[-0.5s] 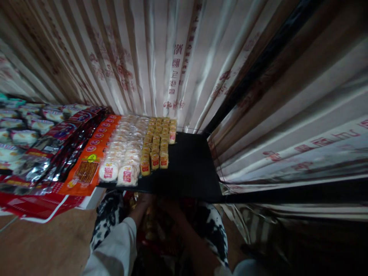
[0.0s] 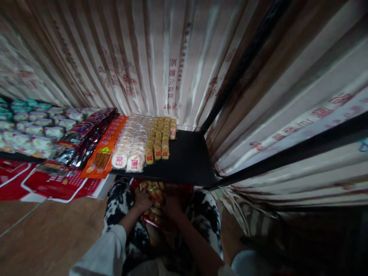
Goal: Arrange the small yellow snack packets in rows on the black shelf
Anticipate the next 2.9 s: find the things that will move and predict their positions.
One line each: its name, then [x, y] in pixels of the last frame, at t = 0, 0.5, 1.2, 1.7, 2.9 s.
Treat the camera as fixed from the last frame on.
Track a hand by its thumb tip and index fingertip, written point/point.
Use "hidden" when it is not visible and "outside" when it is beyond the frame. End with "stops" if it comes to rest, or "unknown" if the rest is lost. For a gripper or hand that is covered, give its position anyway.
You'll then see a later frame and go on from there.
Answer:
small yellow snack packet: hidden [164, 192] [172, 178] [180, 161] [174, 136]
right hand: [163, 202]/[162, 193] [165, 202]/[163, 195] [182, 183]/[184, 178] [184, 165]/[186, 158] [176, 138]/[178, 130]

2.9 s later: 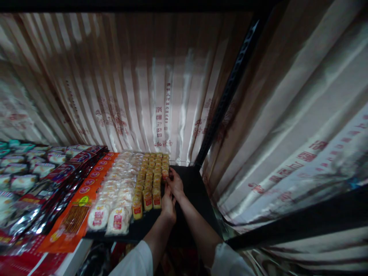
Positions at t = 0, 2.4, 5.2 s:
small yellow snack packet: hidden [146, 252] [164, 178]
left hand: [169, 186]/[168, 181] [139, 263]/[143, 252] [171, 198]/[168, 191]
right hand: [167, 178]/[169, 168] [153, 261]/[149, 250] [169, 189]/[170, 181]

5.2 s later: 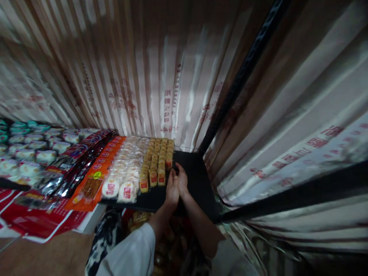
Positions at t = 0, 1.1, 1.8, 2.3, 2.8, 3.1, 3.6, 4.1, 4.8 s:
small yellow snack packet: hidden hidden [148, 232] [164, 219] [176, 186] [173, 169] [170, 167] stops
left hand: [175, 178]/[173, 172] [136, 248]/[138, 240] [142, 243]/[143, 235] [158, 242]/[162, 226] [174, 216]/[177, 196] [175, 188]/[172, 178] [174, 183]/[171, 175] [173, 181]/[172, 174] [167, 225]/[169, 208]
right hand: [174, 171]/[175, 164] [149, 238]/[147, 231] [152, 233]/[151, 225] [168, 219]/[174, 207] [177, 192]/[179, 184] [174, 174]/[176, 167] [172, 172]/[174, 164] [171, 173]/[171, 170] [169, 202]/[166, 196]

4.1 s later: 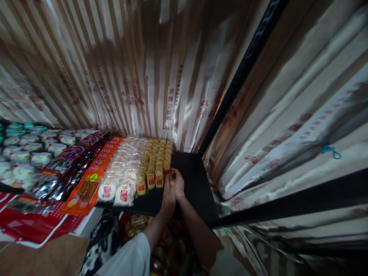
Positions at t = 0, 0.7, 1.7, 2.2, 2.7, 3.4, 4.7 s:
small yellow snack packet: hidden hidden [137, 218] [138, 222] [151, 234] [171, 215] [168, 174]
left hand: [171, 183]/[170, 175] [164, 229]/[166, 210] [136, 224]/[134, 219] [132, 230]/[135, 216] unknown
right hand: [170, 174]/[169, 171] [166, 205]/[163, 198] [143, 220]/[140, 215] [150, 227]/[144, 217] [158, 230]/[156, 221] [180, 217]/[178, 203] [172, 179]/[172, 172]

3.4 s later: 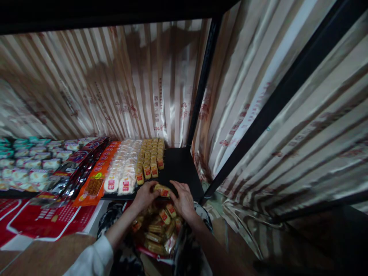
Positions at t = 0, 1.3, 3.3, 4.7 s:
small yellow snack packet: [163, 190] [161, 165] stops
small yellow snack packet: hidden hidden [160, 210] [161, 171]
left hand: [158, 191]/[159, 185] [164, 176]/[163, 169] [160, 214]/[161, 210] [161, 183]/[162, 175]
right hand: [171, 192]/[169, 182] [164, 169]/[164, 164] [166, 214]/[162, 211] [165, 173]/[164, 167]

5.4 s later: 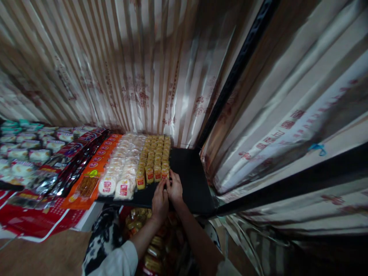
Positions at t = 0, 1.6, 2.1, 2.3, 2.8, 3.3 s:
small yellow snack packet: hidden [155, 235] [173, 231] [177, 224] [191, 212] [195, 194]
left hand: [164, 191]/[166, 180] [146, 233]/[149, 227] [163, 218]/[162, 216] [168, 210]/[166, 207] [181, 204]/[181, 195] [182, 189]/[180, 192]
right hand: [168, 178]/[169, 169] [164, 232]/[161, 227] [180, 217]/[177, 215] [184, 214]/[181, 210] [195, 205]/[189, 205] [202, 193]/[199, 193]

